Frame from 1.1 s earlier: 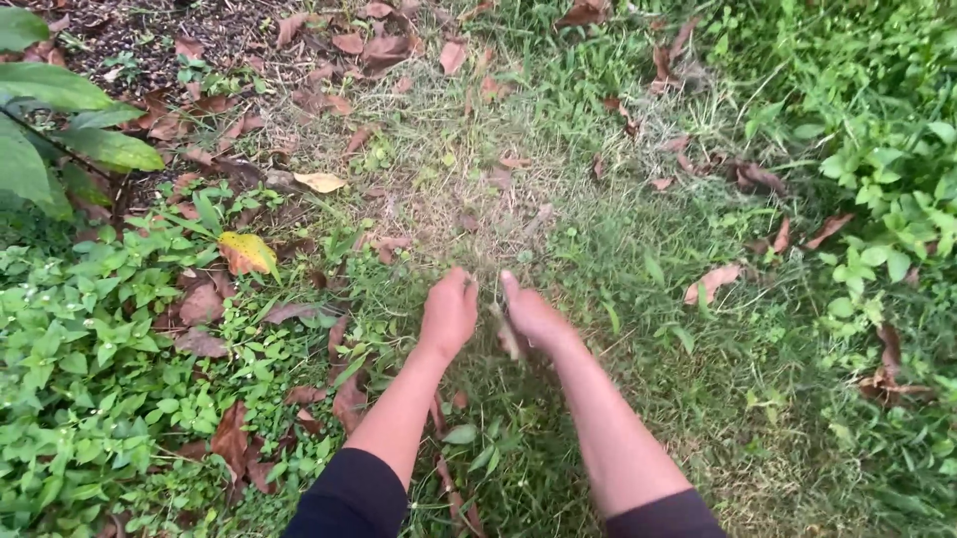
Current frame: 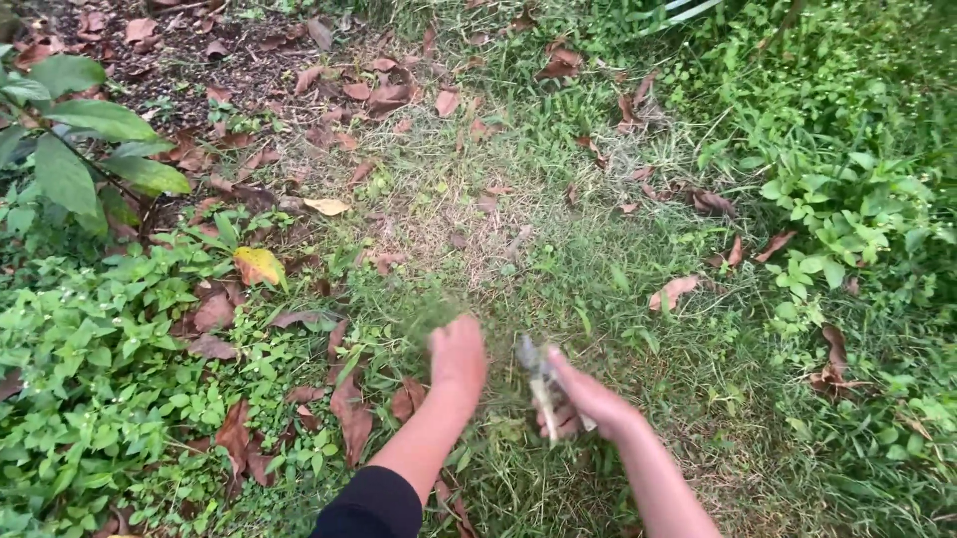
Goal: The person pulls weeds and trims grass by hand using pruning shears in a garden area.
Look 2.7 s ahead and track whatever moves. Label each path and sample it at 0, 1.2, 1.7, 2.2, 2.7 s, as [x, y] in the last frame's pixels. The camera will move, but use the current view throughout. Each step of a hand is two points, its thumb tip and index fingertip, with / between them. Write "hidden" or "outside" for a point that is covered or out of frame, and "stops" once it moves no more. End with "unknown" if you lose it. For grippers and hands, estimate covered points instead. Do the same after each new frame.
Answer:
pruning shears: [540, 386] [491, 382] [485, 385] [507, 400] [539, 464]
bunch of leafy weeds and grass: hidden [466, 394] [463, 395] [476, 403] [489, 452]
left hand: [476, 355]/[462, 333] [439, 359]/[444, 348] [434, 361]/[437, 349] [432, 360]/[435, 347] [472, 352]/[454, 334]
right hand: [558, 346]/[540, 399] [487, 335]/[478, 381] [481, 341]/[473, 384] [486, 354]/[474, 374] [511, 420]/[526, 466]

